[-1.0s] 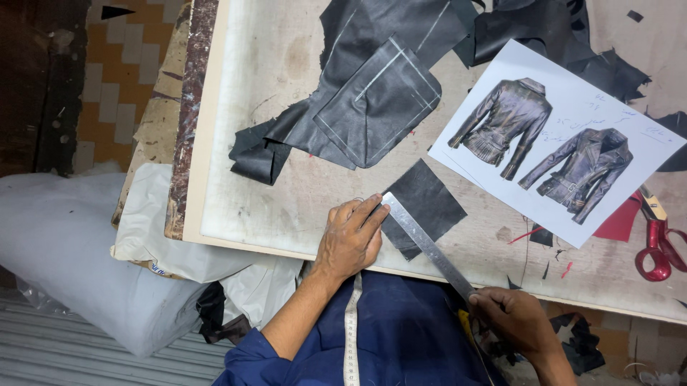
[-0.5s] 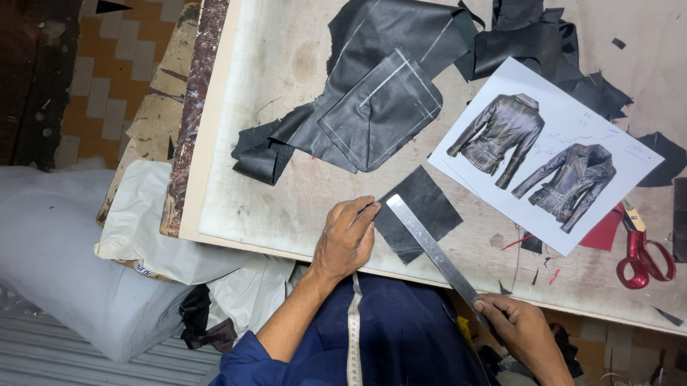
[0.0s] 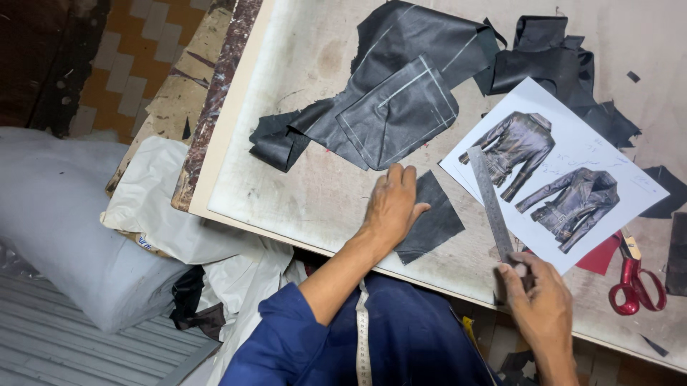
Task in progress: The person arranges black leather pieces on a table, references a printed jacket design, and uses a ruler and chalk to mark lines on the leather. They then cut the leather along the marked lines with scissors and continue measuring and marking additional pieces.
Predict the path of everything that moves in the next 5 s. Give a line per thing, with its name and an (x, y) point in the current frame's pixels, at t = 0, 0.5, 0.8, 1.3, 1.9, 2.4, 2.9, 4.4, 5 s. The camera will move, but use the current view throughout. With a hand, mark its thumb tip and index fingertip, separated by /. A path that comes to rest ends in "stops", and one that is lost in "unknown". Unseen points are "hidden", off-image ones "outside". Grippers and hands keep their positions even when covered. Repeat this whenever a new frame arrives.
steel ruler: (493, 212) (499, 229) stops
small black leather square: (424, 218) (395, 206) (397, 217) (405, 223) (403, 220) (404, 217) (402, 216) (400, 208) (400, 208)
printed jacket design sheet: (552, 175) (552, 175) (552, 175) (552, 175) (552, 175) (552, 175) (552, 175) (539, 173) (585, 116)
left hand: (426, 206)/(413, 180) (400, 230)/(399, 228) (376, 219)/(360, 226) (415, 187)/(406, 175) (414, 173)/(396, 160) (401, 191)/(391, 185) (394, 188)/(388, 177) (461, 253)/(406, 196) (405, 266)/(363, 219)
right hand: (503, 272)/(515, 260) (445, 228)/(430, 238) (433, 232)/(438, 226) (432, 219)/(443, 210) (442, 246)/(421, 214) (429, 257)/(403, 233) (441, 260)/(412, 244) (593, 232)/(611, 228) (596, 194)/(600, 190)

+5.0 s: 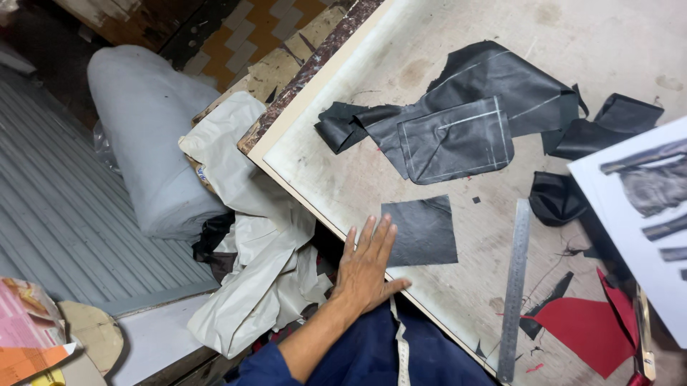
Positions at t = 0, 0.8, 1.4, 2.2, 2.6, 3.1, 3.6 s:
printed jacket design sheet: (660, 220) (403, 236) (376, 266) (374, 260) (373, 256) stops
left hand: (411, 284)/(391, 226) (360, 195)/(349, 173) (424, 225)/(433, 215) (438, 266)/(438, 227) (437, 262)/(438, 223) (438, 268)/(438, 223) (437, 261)/(436, 218)
right hand: (642, 304)/(648, 302) (490, 253)/(489, 248) (443, 288)/(452, 265) (442, 285)/(454, 270) (442, 283)/(453, 269) (447, 294)/(457, 279) (444, 287)/(454, 273)

